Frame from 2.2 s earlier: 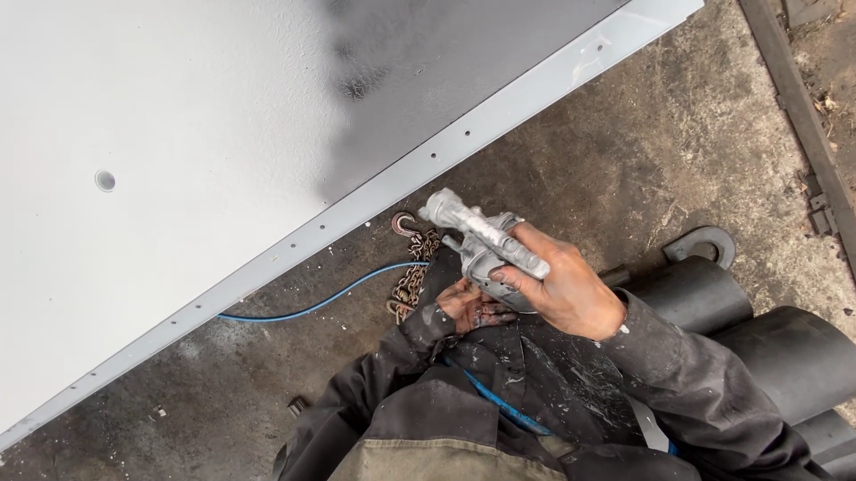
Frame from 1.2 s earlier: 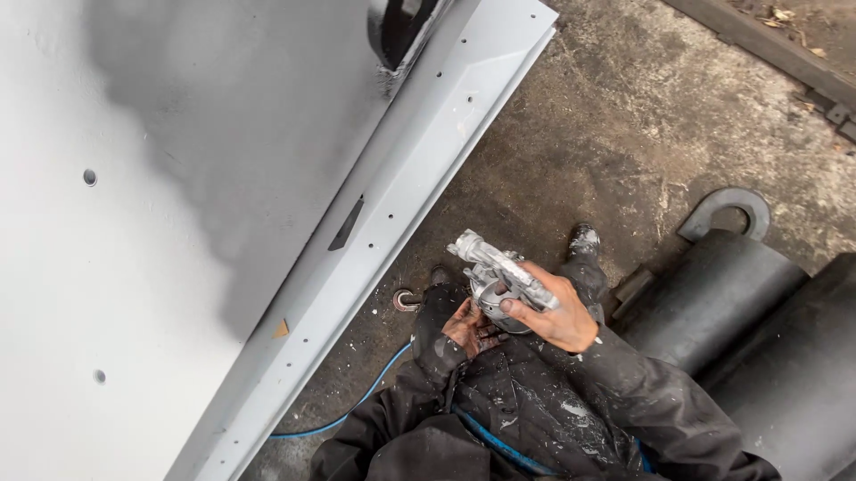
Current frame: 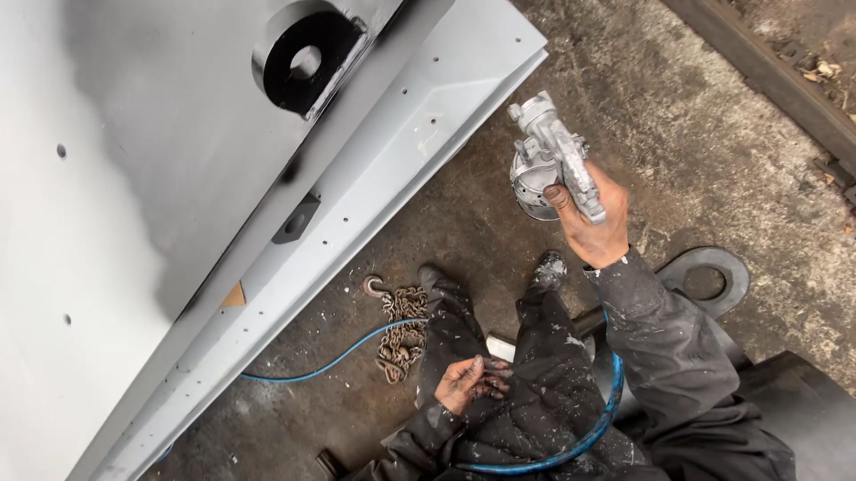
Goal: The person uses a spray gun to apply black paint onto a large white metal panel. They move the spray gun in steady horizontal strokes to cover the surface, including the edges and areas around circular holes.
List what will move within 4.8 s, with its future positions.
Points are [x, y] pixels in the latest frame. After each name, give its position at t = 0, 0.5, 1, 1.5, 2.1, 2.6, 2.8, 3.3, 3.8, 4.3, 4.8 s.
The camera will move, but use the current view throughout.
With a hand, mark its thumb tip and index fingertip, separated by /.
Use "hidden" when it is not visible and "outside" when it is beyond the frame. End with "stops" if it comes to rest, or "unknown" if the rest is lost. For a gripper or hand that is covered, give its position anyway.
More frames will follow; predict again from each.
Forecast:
paint-covered metal spray gun: [550, 160] [460, 225] [373, 276] [310, 324] [346, 297] [458, 203] [512, 158] [584, 104] [561, 119] [492, 181] [422, 237]
blue air hose: [555, 460] [479, 471] outside outside outside [513, 478] [543, 451] [580, 436] [568, 447] [555, 459] outside
left hand: [478, 360]/[500, 364] [445, 357]/[466, 363] [392, 370]/[416, 367] [368, 389]/[390, 380] [380, 429]/[383, 444] [393, 450]/[393, 475] [386, 434]/[398, 466] [381, 414]/[412, 439] unknown
right hand: [544, 189]/[554, 170] [455, 256]/[478, 252] [372, 301]/[390, 298] [309, 346]/[322, 341] [348, 323]/[361, 315] [454, 233]/[472, 224] [508, 188]/[524, 183] [578, 124]/[588, 136] [558, 131]/[564, 146] [488, 206]/[504, 201] [421, 262]/[435, 245]

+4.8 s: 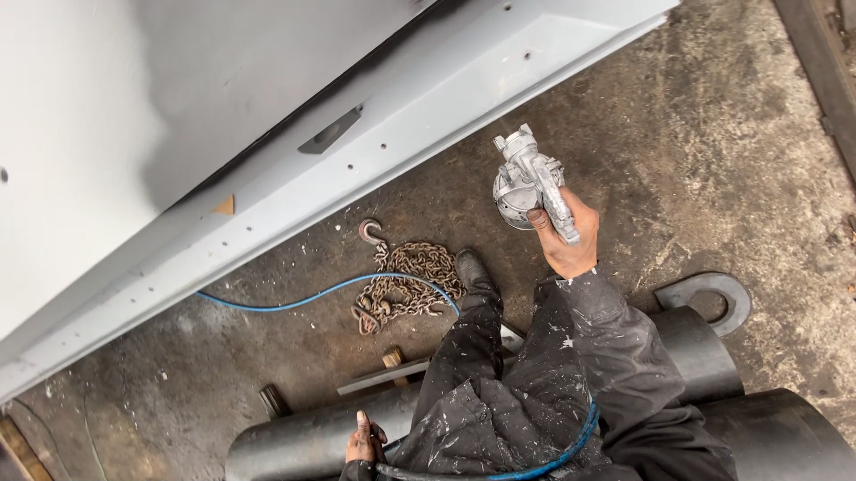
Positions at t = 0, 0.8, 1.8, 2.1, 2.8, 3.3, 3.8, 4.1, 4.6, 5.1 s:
paint-covered metal spray gun: [531, 183] [380, 255] [468, 220] [550, 184] [746, 96] [698, 118] [527, 183] [451, 213] [352, 258] [344, 272]
blue air hose: [532, 472] outside [500, 479] [528, 465] [598, 432] [601, 441] [561, 471] [535, 479] outside outside
left hand: [357, 411]/[381, 441] [359, 437]/[387, 462] [351, 410]/[374, 439] [363, 393]/[382, 424] [395, 379]/[417, 410] [394, 384]/[416, 415] [373, 415]/[397, 443] [367, 432]/[392, 458] [363, 459]/[390, 477] [359, 461]/[387, 480]
right hand: [526, 212]/[539, 197] [384, 285]/[394, 270] [462, 251]/[479, 244] [539, 213]/[555, 213] [740, 121]/[752, 98] [694, 144]/[695, 136] [525, 208]/[536, 197] [448, 239]/[468, 237] [355, 284]/[364, 272] [342, 296]/[356, 287]

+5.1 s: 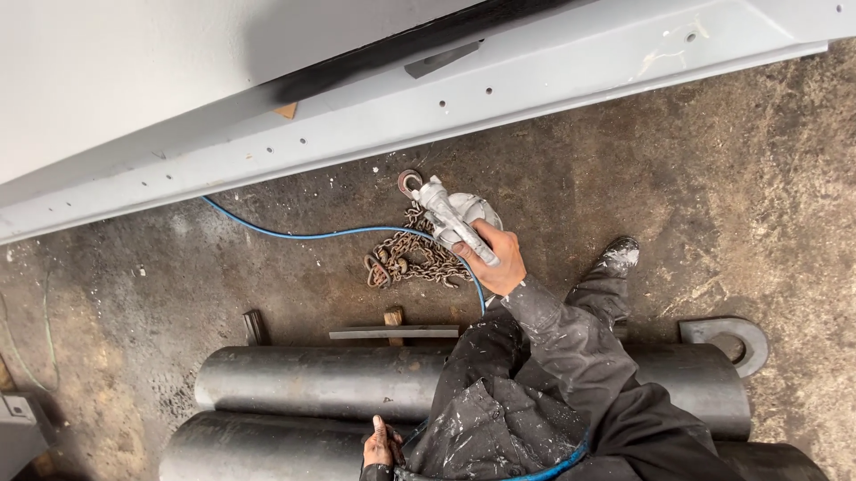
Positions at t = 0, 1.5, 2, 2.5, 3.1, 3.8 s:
paint-covered metal spray gun: [459, 220] outside outside outside [678, 173] [484, 188]
blue air hose: [535, 476] hidden hidden [611, 454] [583, 472] [548, 470]
right hand: [452, 247]/[465, 240] outside/[855, 182] outside [846, 176]/[847, 189] [664, 198]/[675, 205] [477, 215]/[492, 212]

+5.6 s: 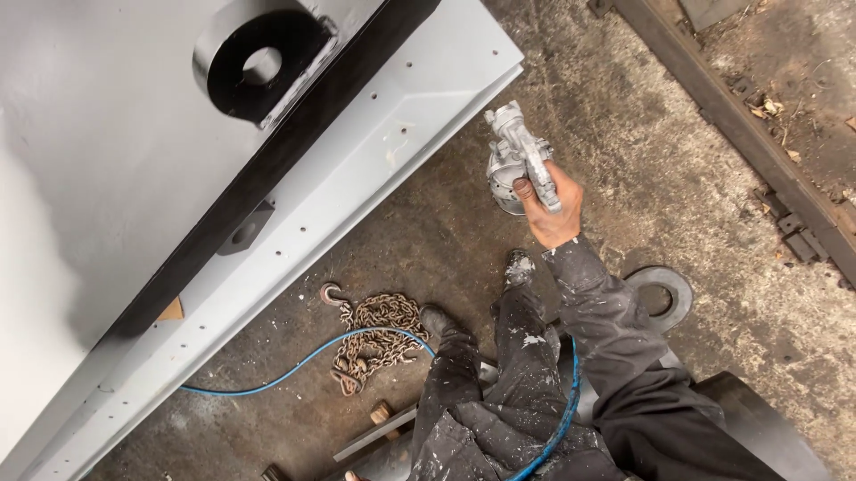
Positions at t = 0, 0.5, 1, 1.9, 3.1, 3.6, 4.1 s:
paint-covered metal spray gun: [519, 160] [513, 156] [388, 253] [243, 389] [484, 164] [559, 124] [400, 243]
blue air hose: hidden hidden outside outside hidden hidden [484, 475]
right hand: [512, 176]/[530, 189] [503, 168]/[520, 180] [383, 277]/[404, 271] [244, 417]/[256, 402] [474, 184]/[495, 197] [556, 136]/[563, 157] [401, 266]/[413, 249]

